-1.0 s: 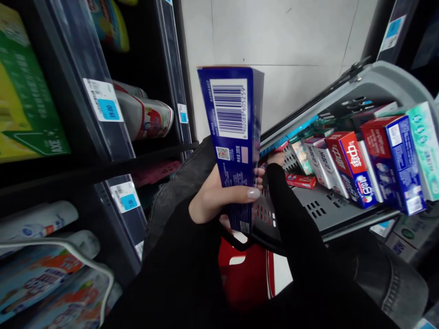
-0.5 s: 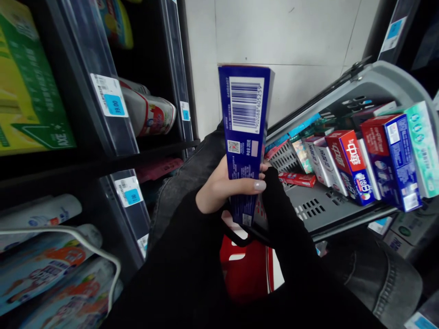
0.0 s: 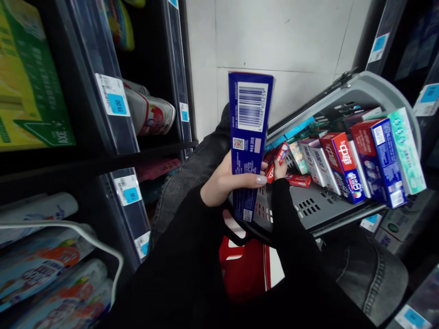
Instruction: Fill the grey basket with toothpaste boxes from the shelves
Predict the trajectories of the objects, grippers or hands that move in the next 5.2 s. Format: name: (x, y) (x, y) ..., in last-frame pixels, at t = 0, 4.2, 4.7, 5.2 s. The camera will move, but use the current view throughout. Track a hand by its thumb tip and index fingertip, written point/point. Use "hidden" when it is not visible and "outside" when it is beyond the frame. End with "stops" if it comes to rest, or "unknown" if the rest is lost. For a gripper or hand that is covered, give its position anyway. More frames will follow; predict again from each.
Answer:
blue and red toothpaste box with barcode: (248, 144) (260, 147) (264, 150) (261, 151)
small red toothpaste box: (277, 163) hidden (265, 159) (265, 159)
small red toothpaste box: (296, 181) (296, 181) (300, 179) (277, 175)
left hand: (262, 182)/(261, 156) (270, 186)/(268, 157) (272, 185)/(269, 156) (272, 182)/(269, 154)

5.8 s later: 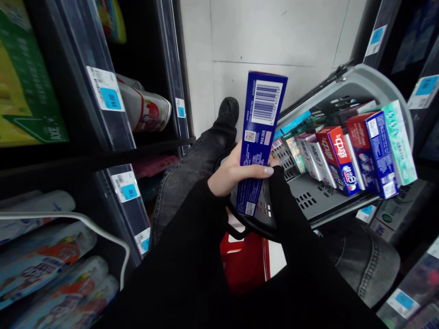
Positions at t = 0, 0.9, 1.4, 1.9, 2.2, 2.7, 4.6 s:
blue and red toothpaste box with barcode: (259, 142) (286, 187) (276, 172) (270, 158) (267, 153) stops
small red toothpaste box: (276, 145) (265, 156) (265, 156) hidden hidden hidden hidden
red and blue Zhonghua toothpaste box: (339, 160) (339, 160) (339, 160) (339, 160) (339, 160) (339, 159) (271, 159)
left hand: (274, 170)/(271, 150) (285, 212)/(275, 183) (279, 201)/(270, 188) (277, 199)/(268, 186) (275, 198)/(267, 183) (274, 192)/(267, 178) (269, 190)/(263, 175)
right hand: (270, 150)/(267, 152) (294, 172)/(286, 171) (278, 161)/(275, 166) unknown

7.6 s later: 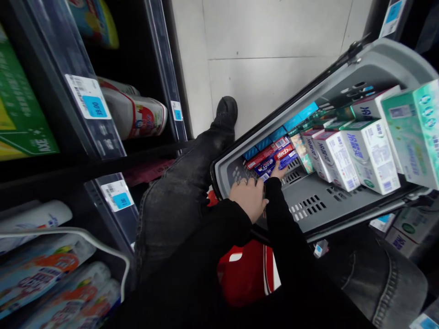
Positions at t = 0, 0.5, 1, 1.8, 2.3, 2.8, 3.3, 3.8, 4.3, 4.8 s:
mint green toothpaste box: (414, 134) (414, 134) (414, 134) outside hidden hidden hidden hidden hidden hidden
left hand: (266, 199)/(259, 180) (264, 201)/(258, 183) (263, 201)/(258, 183) (263, 186)/(253, 170) (264, 189)/(254, 172) (266, 190)/(258, 174) stops

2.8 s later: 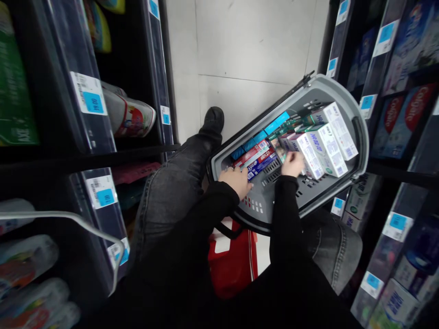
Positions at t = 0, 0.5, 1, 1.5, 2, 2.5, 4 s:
white toothpaste box with blue lettering and green trim: (327, 151) (327, 151) (327, 151) (327, 151) (323, 148) (325, 149) (267, 171)
right hand: (290, 153)/(288, 154) (319, 153)/(335, 148) (333, 131)/(345, 121) (334, 130)/(348, 115) (327, 142)/(347, 129) (321, 160)/(339, 151) (280, 159)/(283, 160)

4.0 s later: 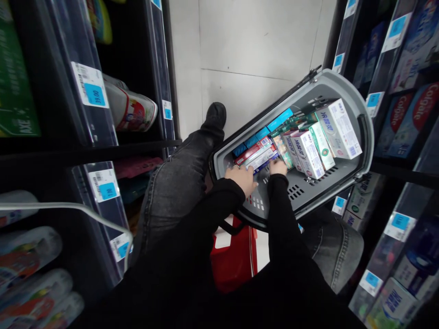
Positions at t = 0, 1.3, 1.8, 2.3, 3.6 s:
white and silver toothpaste box: (309, 154) (264, 171) (263, 172) (262, 173) hidden
white and mauve toothpaste box: (296, 152) (267, 173) (265, 175) (264, 176) hidden
pale pink patterned toothpaste box: (283, 152) (283, 152) (283, 152) (283, 152) (263, 165)
right hand: (281, 157)/(284, 158) (269, 166)/(274, 170) (257, 173)/(265, 176) (262, 175)/(265, 176) (268, 169)/(272, 170)

